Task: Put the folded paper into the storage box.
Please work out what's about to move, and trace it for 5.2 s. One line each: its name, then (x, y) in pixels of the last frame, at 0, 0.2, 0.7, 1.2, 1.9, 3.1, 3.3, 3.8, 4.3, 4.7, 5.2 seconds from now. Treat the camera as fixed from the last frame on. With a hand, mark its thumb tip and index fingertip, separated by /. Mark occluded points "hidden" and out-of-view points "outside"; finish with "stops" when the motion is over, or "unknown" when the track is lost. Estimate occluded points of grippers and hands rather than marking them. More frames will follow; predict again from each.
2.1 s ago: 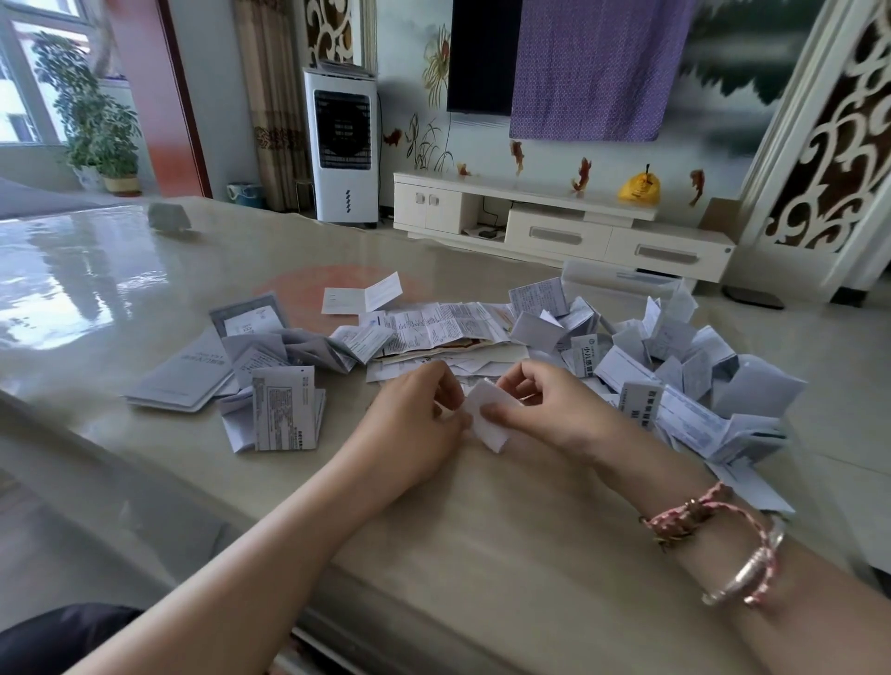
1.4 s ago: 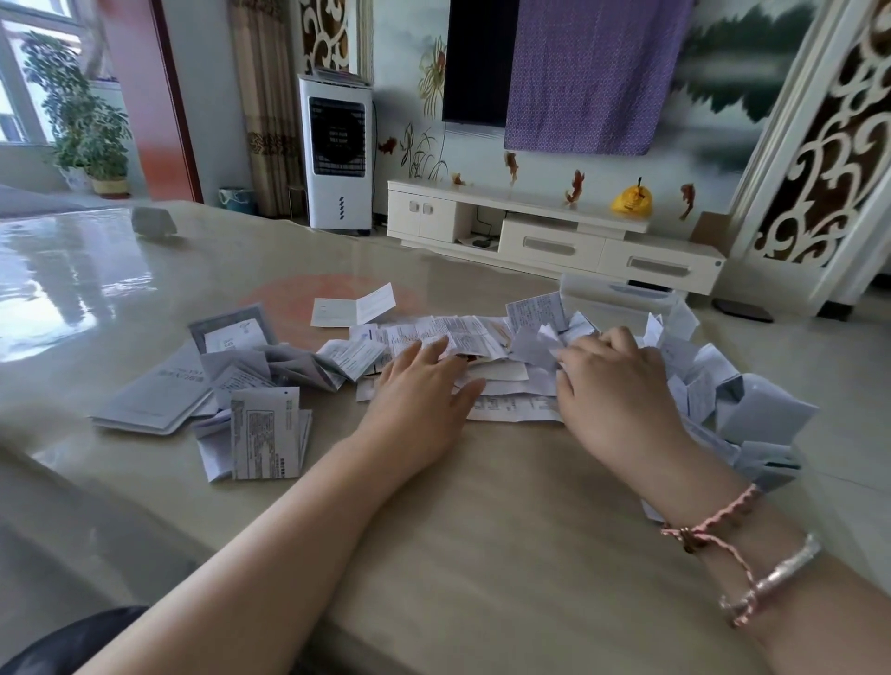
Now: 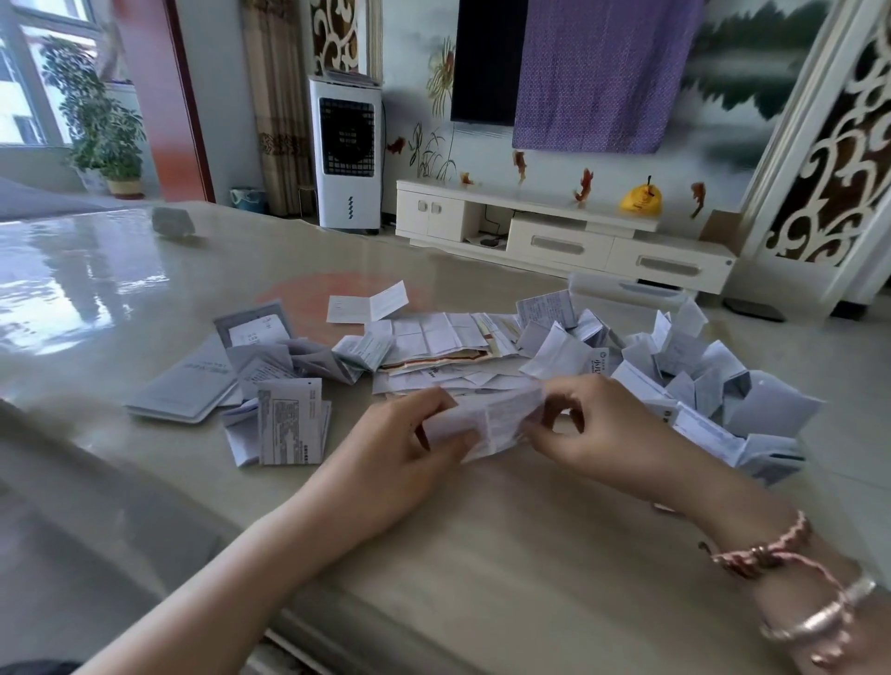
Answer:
white leaflet with dense print: (483, 420) (484, 416) (488, 432) (489, 431) (491, 435) (491, 432) (490, 432) (484, 434) (481, 444) (491, 445) (483, 454)
left hand: (479, 434)/(467, 436) (463, 412)/(449, 388) (461, 417)/(473, 402) (463, 411)/(472, 394) (467, 430)/(474, 393) (459, 418)/(457, 402) (439, 421)/(459, 406) (461, 427)/(465, 410) (467, 439)/(471, 423) (472, 448)/(475, 439) (449, 429)/(467, 430)
right hand: (515, 419)/(511, 430) (505, 390)/(540, 425) (503, 408)/(541, 430) (499, 400)/(529, 405) (529, 435)/(513, 393) (518, 430)/(517, 383) (528, 434)/(506, 403) (536, 436)/(492, 427) (474, 436)/(468, 401) (471, 457)/(491, 406) (492, 464)/(462, 425)

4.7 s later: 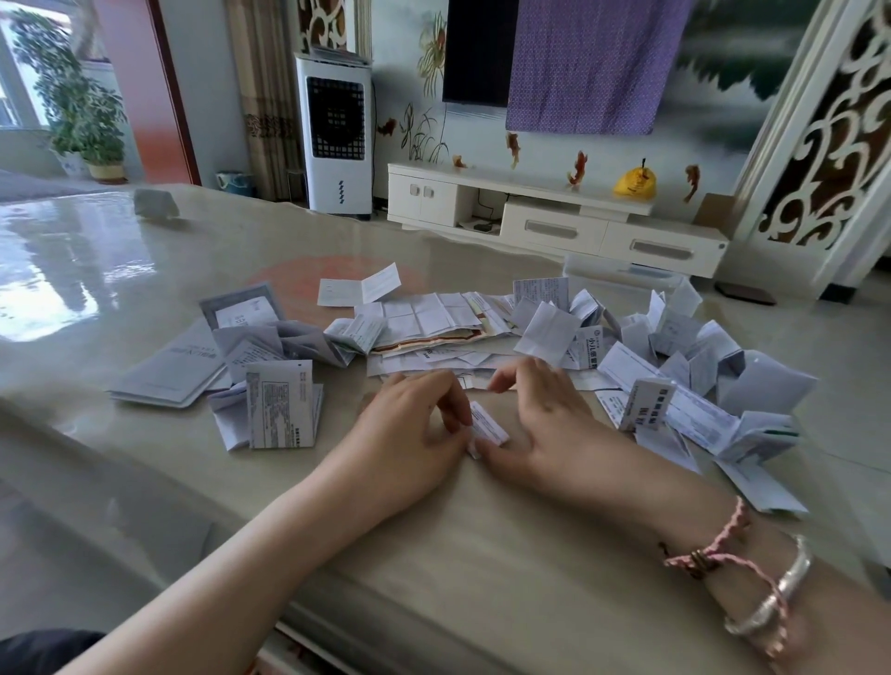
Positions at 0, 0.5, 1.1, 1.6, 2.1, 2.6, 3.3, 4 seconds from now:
creased white leaflet with faint print: (426, 315) (426, 315) (426, 315) (427, 311) (494, 363) (473, 374) (470, 418) (475, 413)
left hand: (467, 429)/(469, 419) (443, 410)/(461, 411) (438, 364)/(445, 349) (486, 356)/(465, 337) (451, 388)/(459, 370) (469, 376)/(429, 343) (456, 412)/(445, 393) (454, 400)/(444, 387)
right hand: (466, 437)/(485, 386) (487, 444)/(456, 405) (594, 361)/(591, 368) (572, 373)/(555, 378) (510, 385)/(520, 313) (485, 382)/(515, 314) (474, 439)/(461, 409) (494, 400)/(514, 407)

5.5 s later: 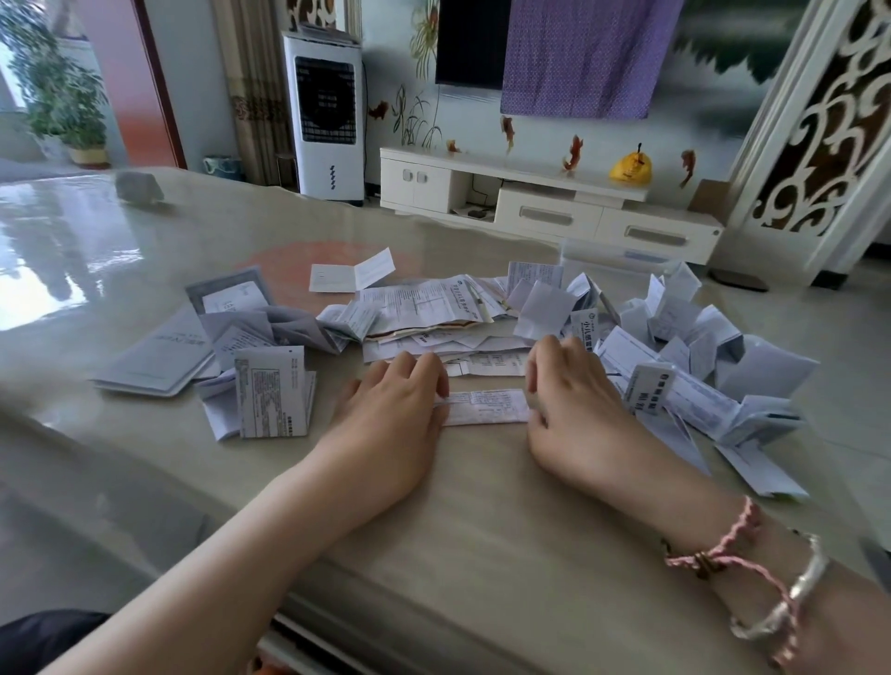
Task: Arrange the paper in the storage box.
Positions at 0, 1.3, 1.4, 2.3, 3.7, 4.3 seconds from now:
creased white leaflet with faint print: (484, 406) (452, 418) (452, 419) hidden hidden hidden
white leaflet with blank back: (425, 303) (425, 303) (425, 303) (425, 303) (477, 330) (469, 383)
left hand: (445, 391)/(446, 379) (436, 405)/(437, 401) (435, 401)/(435, 397) (414, 350)/(427, 342) (441, 351)/(469, 337) (447, 417)/(472, 378)
right hand: (537, 406)/(529, 381) (432, 428)/(468, 379) (446, 422)/(477, 385) (518, 357)/(508, 352) (512, 365)/(507, 346) (518, 389)/(485, 387)

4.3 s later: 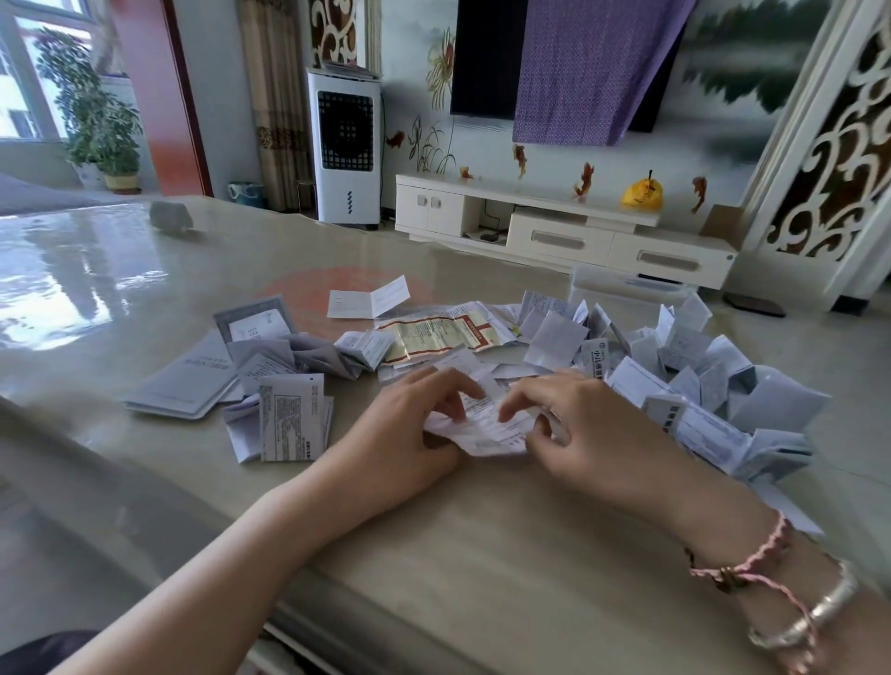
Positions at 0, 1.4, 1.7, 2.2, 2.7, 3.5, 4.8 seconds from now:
white leaflet with blank back: (480, 411) (480, 429) (477, 435) (477, 422) (478, 425) (470, 429) (492, 407)
left hand: (458, 445)/(483, 406) (437, 427)/(454, 405) (470, 444)/(459, 421) (450, 411)/(440, 414) (446, 414)/(439, 391) (452, 436)/(454, 423) (431, 383)/(441, 377)
right hand: (527, 418)/(496, 415) (489, 438)/(489, 394) (485, 450)/(475, 426) (500, 407)/(498, 411) (493, 424)/(491, 384) (473, 432)/(493, 433) (493, 415)/(479, 407)

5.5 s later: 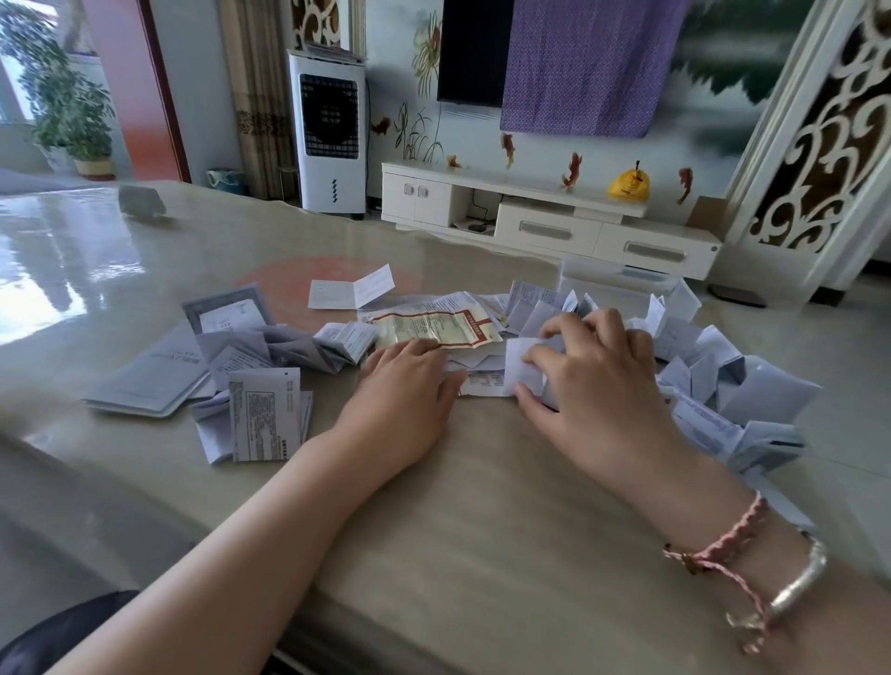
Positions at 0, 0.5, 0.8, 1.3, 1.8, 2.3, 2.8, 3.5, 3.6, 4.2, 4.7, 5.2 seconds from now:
white leaflet with blank back: (525, 365) (506, 366) stops
cream leaflet with red border: (433, 328) (479, 311) (491, 367) (470, 388) (472, 420) (464, 449) (468, 452) (469, 456) (469, 450) (463, 429) (461, 431) (473, 428)
left hand: (461, 363)/(448, 353) (424, 360)/(450, 342) (423, 388)/(455, 397) (442, 431)/(432, 434) (449, 416)/(410, 436) (447, 437)/(444, 407) (453, 444)/(459, 406) (484, 482)/(467, 447) (484, 483)/(460, 448) (443, 409)/(426, 403) (437, 406)/(434, 401) (434, 408)/(454, 395)
right hand: (524, 388)/(543, 375) (511, 375)/(512, 336) (513, 373)/(540, 295) (500, 380)/(508, 312) (496, 394)/(492, 379) (468, 410)/(475, 380) (510, 428)/(491, 409) (478, 489)/(469, 448) (481, 476)/(469, 453) (466, 402)/(483, 400) (462, 399)/(482, 395) (485, 422)/(514, 390)

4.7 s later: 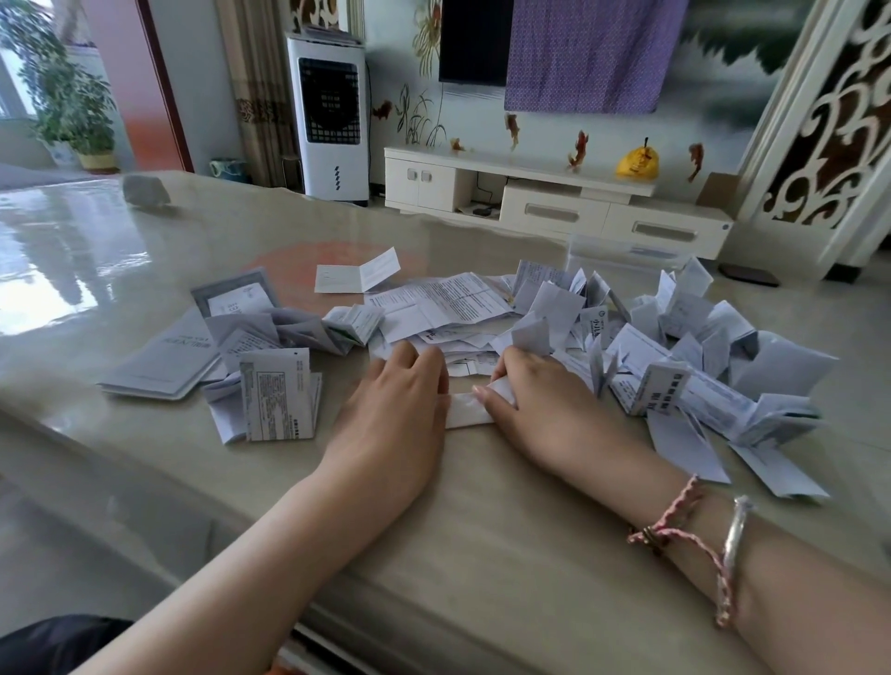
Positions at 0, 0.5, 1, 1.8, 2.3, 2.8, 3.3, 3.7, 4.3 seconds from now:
left hand: (446, 384)/(443, 379) (443, 387)/(463, 373) (437, 405)/(466, 387) (448, 414)/(464, 408) (447, 405)/(442, 390) (463, 410)/(452, 392) (438, 389)/(450, 394) (464, 343)/(461, 321) (466, 324)/(458, 302)
right hand: (471, 378)/(491, 373) (495, 399)/(523, 366) (535, 404)/(520, 371) (487, 430)/(466, 435) (457, 405)/(471, 389) (478, 413)/(500, 382) (470, 427)/(454, 405) (562, 301)/(546, 280) (601, 330)/(572, 296)

